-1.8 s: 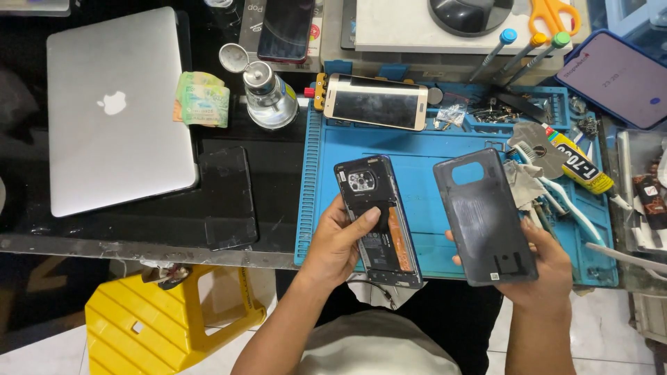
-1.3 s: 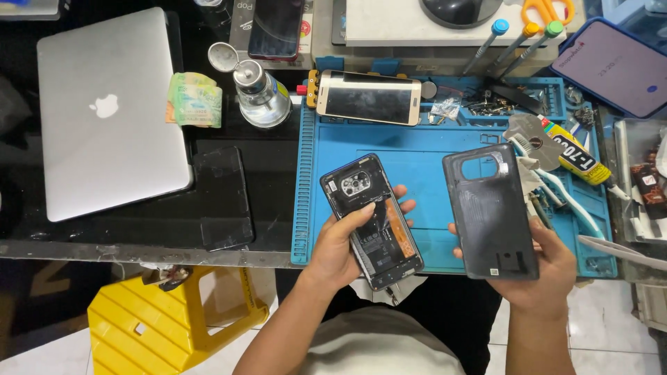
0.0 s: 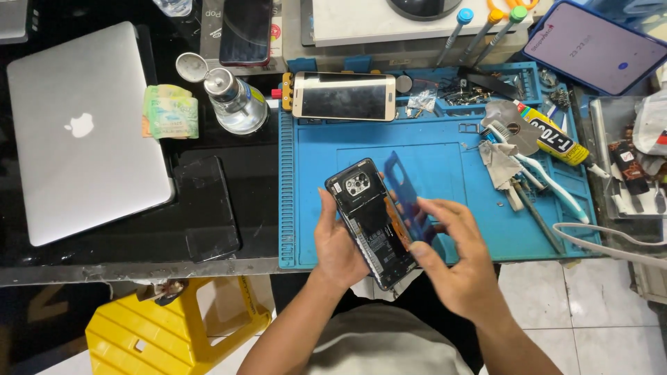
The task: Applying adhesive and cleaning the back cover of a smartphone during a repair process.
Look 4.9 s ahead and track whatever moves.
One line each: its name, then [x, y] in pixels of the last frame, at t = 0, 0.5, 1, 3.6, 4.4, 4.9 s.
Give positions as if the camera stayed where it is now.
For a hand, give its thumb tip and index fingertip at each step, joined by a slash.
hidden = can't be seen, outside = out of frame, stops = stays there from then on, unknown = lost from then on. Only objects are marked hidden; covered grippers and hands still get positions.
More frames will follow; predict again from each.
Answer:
opened smartphone with exposed internals: [372, 224] [374, 224] [380, 219] [334, 193] stops
blue phone back cover with black inner side: [409, 203] [378, 216] [385, 209] [417, 181] stops
white B-7000 glue tube: hidden hidden hidden [585, 332] [460, 283] [498, 258]
small white glue cap: hidden hidden hidden [488, 295] [414, 248] [452, 253]
left hand: [320, 189]/[391, 178] [324, 192]/[390, 181] [320, 193]/[382, 172] [395, 242]/[359, 197] [414, 244]/[423, 242] [447, 217]/[434, 198]
right hand: [418, 244]/[420, 203] [369, 263]/[384, 219] [376, 272]/[391, 225] [623, 351]/[630, 320] [496, 316]/[460, 248] [511, 259]/[502, 243]

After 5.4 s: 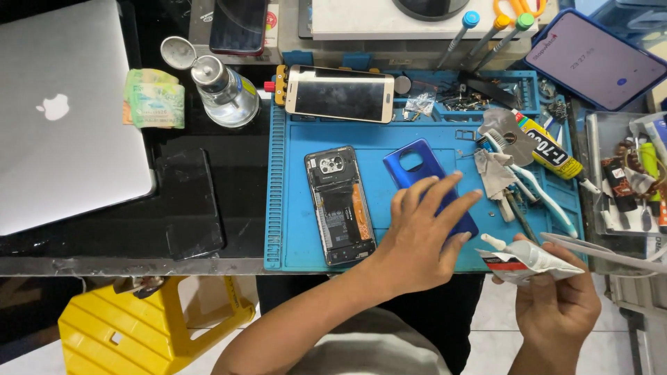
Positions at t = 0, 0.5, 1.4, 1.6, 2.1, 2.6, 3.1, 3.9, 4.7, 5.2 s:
opened smartphone with exposed internals: [340, 205] [340, 205] [340, 205] [340, 205] [340, 205] [340, 205] [340, 205] [340, 205] [327, 205] [320, 204]
blue phone back cover with black inner side: [424, 179] [424, 179] [424, 179] [424, 179] [425, 190] [401, 175] [454, 223] [403, 203] [394, 222] [394, 222]
white B-7000 glue tube: [526, 261] [471, 273] [496, 265] [502, 271] [536, 276] [533, 283] [481, 271] [498, 230] [471, 221] [443, 204]
small white glue cap: [493, 242] [431, 263] [304, 192] [294, 186] stops
left hand: [468, 240]/[474, 201] [429, 269]/[433, 258] [322, 197]/[310, 173] [404, 218]/[397, 190] [459, 246]/[462, 205] [383, 208]/[390, 178] [393, 219]/[407, 206] [388, 210]/[394, 192] [397, 258]/[354, 208] [362, 251]/[348, 212]
right hand: [539, 271]/[544, 247] [482, 285]/[481, 258] [507, 278]/[509, 248] [510, 280]/[520, 254] [543, 280]/[559, 270] [513, 285]/[544, 271] [489, 283]/[503, 268] [512, 241]/[520, 213] [474, 231]/[489, 206] [449, 216]/[459, 191]

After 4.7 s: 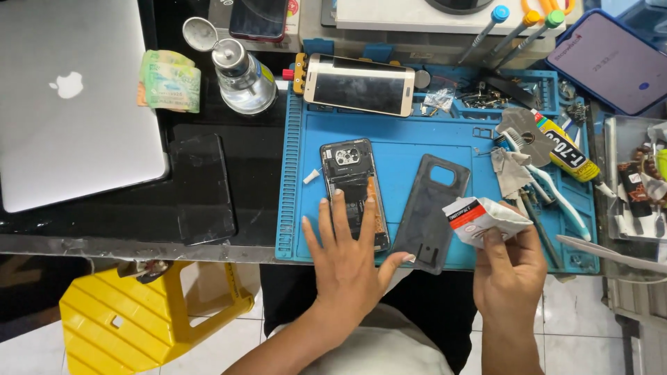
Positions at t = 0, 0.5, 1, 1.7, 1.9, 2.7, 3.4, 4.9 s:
blue phone back cover with black inner side: [430, 213] [430, 213] [401, 205] [412, 227] stops
white B-7000 glue tube: [486, 220] [458, 201] [453, 177] [474, 226] [481, 234] [450, 208] [424, 208] [420, 179]
left hand: [410, 254]/[369, 201] [375, 245]/[364, 205] [395, 265]/[389, 221] [448, 259]/[443, 247] [455, 276]/[465, 259] [457, 191]/[455, 149] [447, 155]/[446, 163] [434, 145]/[438, 138]
right hand: [489, 230]/[505, 206] [465, 214]/[475, 189] [460, 187]/[467, 166] [482, 289]/[492, 193] [473, 253]/[481, 214] [455, 191]/[458, 158] [452, 154]/[467, 194] [434, 146]/[460, 186]

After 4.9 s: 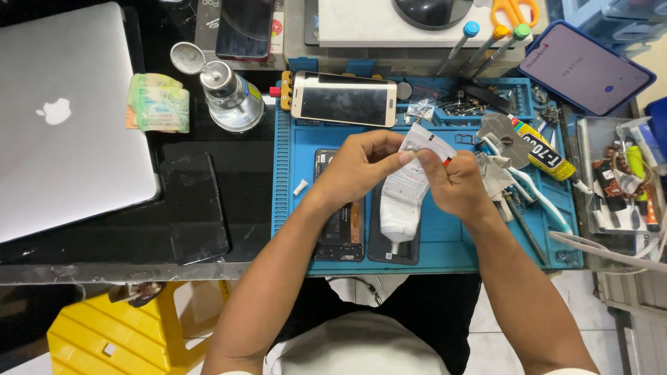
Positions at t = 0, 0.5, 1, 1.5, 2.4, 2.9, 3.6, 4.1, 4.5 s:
white B-7000 glue tube: [407, 187] [410, 188] [413, 185] [416, 167] [415, 148] [415, 162] [400, 160] [406, 159] [406, 160]
left hand: [418, 155]/[422, 148] [412, 156]/[412, 160] [414, 145]/[415, 151] [417, 138]/[417, 140] [410, 130]/[407, 143] [413, 141]/[411, 151] [413, 139]/[409, 143] [423, 137]/[413, 148] [429, 139]/[418, 148]
right hand: [419, 155]/[446, 192] [421, 151]/[450, 189] [418, 152]/[440, 190] [420, 139]/[439, 177] [415, 134]/[396, 152] [419, 140]/[433, 176] [408, 148]/[420, 180] [406, 157]/[389, 154] [405, 164]/[392, 153]

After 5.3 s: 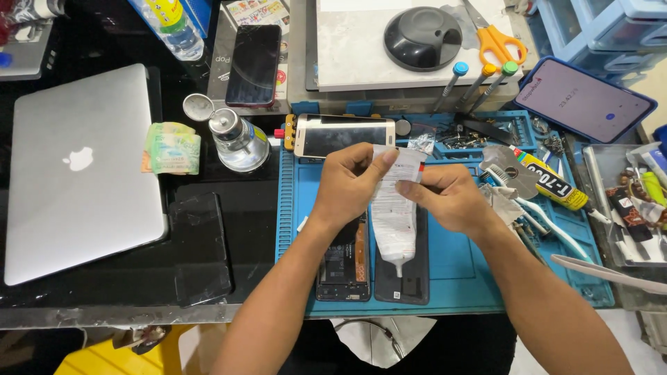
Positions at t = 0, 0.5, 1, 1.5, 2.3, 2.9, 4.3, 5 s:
white B-7000 glue tube: [395, 206] [407, 205] [402, 189] [399, 204] [413, 180] [406, 210] [400, 195] [398, 182]
left hand: [395, 153]/[388, 174] [404, 152]/[401, 165] [396, 151]/[395, 159] [391, 152]/[390, 168] [404, 171]/[403, 179] [400, 165]/[399, 172] [402, 166]/[399, 157] [408, 154]/[405, 160]
right hand: [402, 184]/[389, 176] [413, 168]/[413, 193] [402, 169]/[393, 170] [404, 181]/[395, 169] [415, 153]/[418, 163] [418, 171]/[410, 167] [413, 171]/[411, 170] [413, 169]/[407, 161]

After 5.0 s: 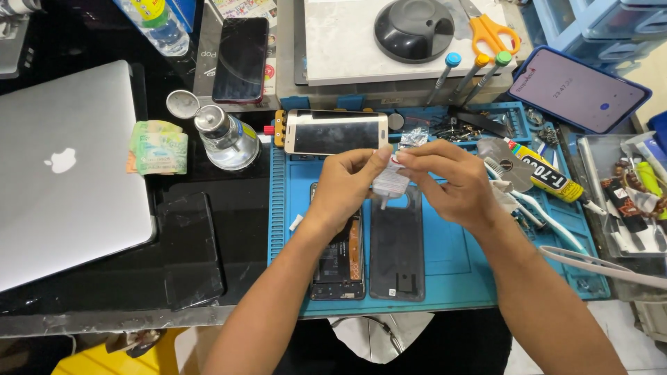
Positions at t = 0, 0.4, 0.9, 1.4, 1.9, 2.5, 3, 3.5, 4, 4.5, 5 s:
white B-7000 glue tube: [390, 177] [396, 169] [407, 172] [413, 158] [421, 147] [441, 133] [443, 132] [436, 141] [434, 145] [419, 157] [410, 173]
left hand: [399, 148]/[396, 155] [404, 167]/[398, 147] [407, 162]/[402, 150] [384, 142]/[392, 133] [334, 132]/[356, 134] [316, 135]/[345, 141] [313, 133]/[342, 138] [307, 136]/[334, 142] [315, 140]/[337, 146] [326, 151]/[345, 152] [442, 329]/[423, 290]
right hand: [405, 163]/[398, 155] [404, 175]/[396, 148] [410, 181]/[402, 151] [416, 168]/[413, 142] [428, 152]/[419, 131] [445, 135]/[441, 116] [445, 138]/[442, 118] [435, 148]/[434, 125] [433, 153]/[427, 137] [420, 166]/[414, 146] [406, 181]/[399, 159]

